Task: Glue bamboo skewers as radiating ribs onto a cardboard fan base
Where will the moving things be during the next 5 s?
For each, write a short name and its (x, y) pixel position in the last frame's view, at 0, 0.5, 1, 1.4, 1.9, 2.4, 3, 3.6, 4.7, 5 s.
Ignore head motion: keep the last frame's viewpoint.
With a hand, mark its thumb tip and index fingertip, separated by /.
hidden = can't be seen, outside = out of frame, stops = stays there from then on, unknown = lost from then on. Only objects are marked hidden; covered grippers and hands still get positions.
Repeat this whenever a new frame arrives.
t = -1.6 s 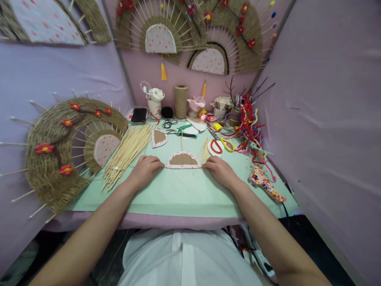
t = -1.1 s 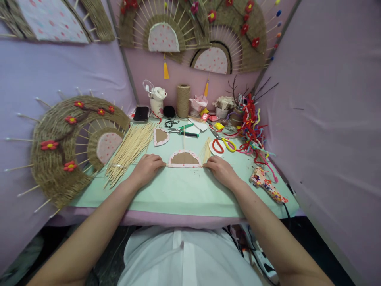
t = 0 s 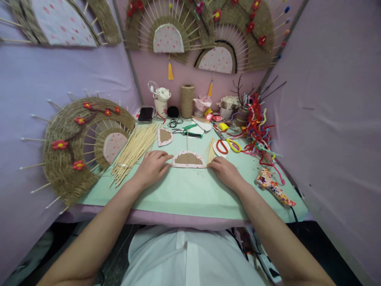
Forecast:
left hand: (169, 163)/(173, 158) (198, 164)/(202, 166) (197, 164)/(201, 165) (197, 164)/(201, 165) (195, 165)/(198, 168) (196, 165)/(198, 168) (196, 165)/(198, 168) (196, 165)/(198, 167) (194, 167)/(198, 168) (194, 167)/(200, 167)
right hand: (213, 166)/(207, 168) (215, 166)/(210, 164) (216, 167)/(208, 166) (217, 167)/(205, 166) (214, 166)/(205, 166) (213, 167)/(205, 167) (214, 166)/(205, 167) (215, 167)/(205, 166) (207, 147)/(206, 149) (206, 148)/(207, 150)

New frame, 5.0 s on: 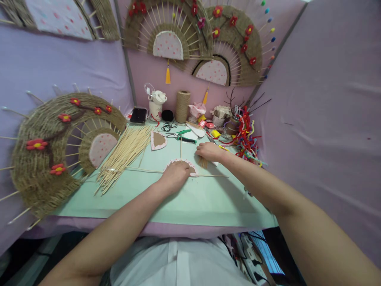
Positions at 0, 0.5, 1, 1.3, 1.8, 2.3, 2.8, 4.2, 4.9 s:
floral hot glue gun: (248, 191) (248, 191) (248, 191) (248, 191) (248, 191) (248, 191) (248, 191) (236, 175) (198, 162)
thin bamboo skewer: hidden hidden hidden hidden hidden (227, 141) (183, 157) (172, 154) (167, 151)
left hand: (189, 173)/(195, 173) (188, 174)/(194, 175) (187, 175)/(193, 176) (188, 175)/(193, 175) (187, 176)/(194, 176) (192, 167)/(195, 168) (183, 152)/(183, 155) (173, 146)/(174, 154) (168, 146)/(168, 156)
right hand: (201, 154)/(201, 156) (202, 154)/(202, 156) (207, 153)/(205, 154) (203, 172)/(198, 171) (201, 159)/(199, 162) (224, 142)/(227, 142) (211, 172)/(213, 166) (232, 172)/(227, 179) (191, 157)/(195, 167)

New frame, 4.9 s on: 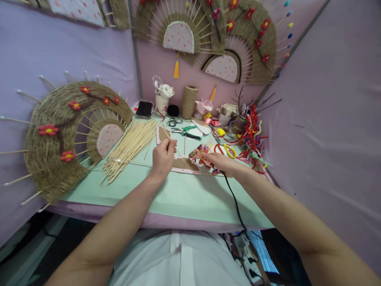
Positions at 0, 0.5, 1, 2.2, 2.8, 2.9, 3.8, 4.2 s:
floral hot glue gun: (204, 157) (210, 160) (216, 169) (214, 168) (215, 169) (216, 169) (217, 169) (229, 164)
thin bamboo skewer: (174, 145) (175, 147) (181, 153) stops
left hand: (175, 140)/(174, 150) (179, 142)/(177, 152) (183, 146)/(181, 155) stops
right hand: (197, 152)/(200, 163) (206, 155)/(204, 164) (211, 164)/(213, 176) (209, 165)/(210, 176) (211, 164)/(213, 178) (210, 164)/(214, 178) (211, 166)/(216, 178) (224, 163)/(226, 173)

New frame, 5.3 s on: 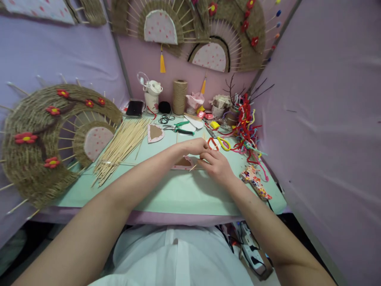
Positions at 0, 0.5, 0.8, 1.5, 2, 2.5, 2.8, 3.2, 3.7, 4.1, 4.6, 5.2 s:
thin bamboo skewer: (201, 160) (202, 164) (202, 165) (201, 165) (201, 165) (201, 165) (200, 165) (201, 165) (201, 166) (207, 165) (203, 166) (201, 166)
left hand: (206, 154)/(206, 156) (184, 162)/(189, 165) stops
right hand: (201, 161)/(196, 161) (207, 161)/(199, 162) (207, 163)/(198, 163) (206, 164)/(197, 165) (205, 165)/(197, 166) (204, 164)/(198, 167) (204, 165)/(198, 168) (204, 165)/(199, 168) (204, 165)/(197, 165) (228, 152)/(219, 149) (206, 164)/(201, 165) (205, 163)/(197, 166)

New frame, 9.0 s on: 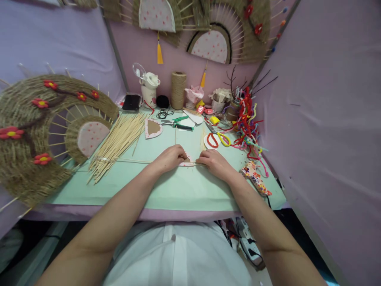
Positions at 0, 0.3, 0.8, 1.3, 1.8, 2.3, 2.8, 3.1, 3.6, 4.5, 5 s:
left hand: (181, 159)/(188, 161) (182, 159)/(189, 161) (184, 156)/(188, 162) (183, 155)/(188, 163) (182, 157)/(188, 163) (180, 159)/(186, 164) (182, 155)/(187, 163) (183, 154)/(187, 162) (184, 153)/(187, 163) (184, 155)/(188, 162) (190, 134)/(193, 136)
right hand: (203, 160)/(196, 163) (202, 162)/(196, 163) (202, 163)/(194, 162) (199, 161)/(192, 161) (199, 160)/(194, 161) (199, 161)/(193, 162) (222, 149)/(212, 143) (232, 141)/(229, 143) (204, 139)/(204, 142) (200, 132)/(201, 128) (198, 133)/(200, 138)

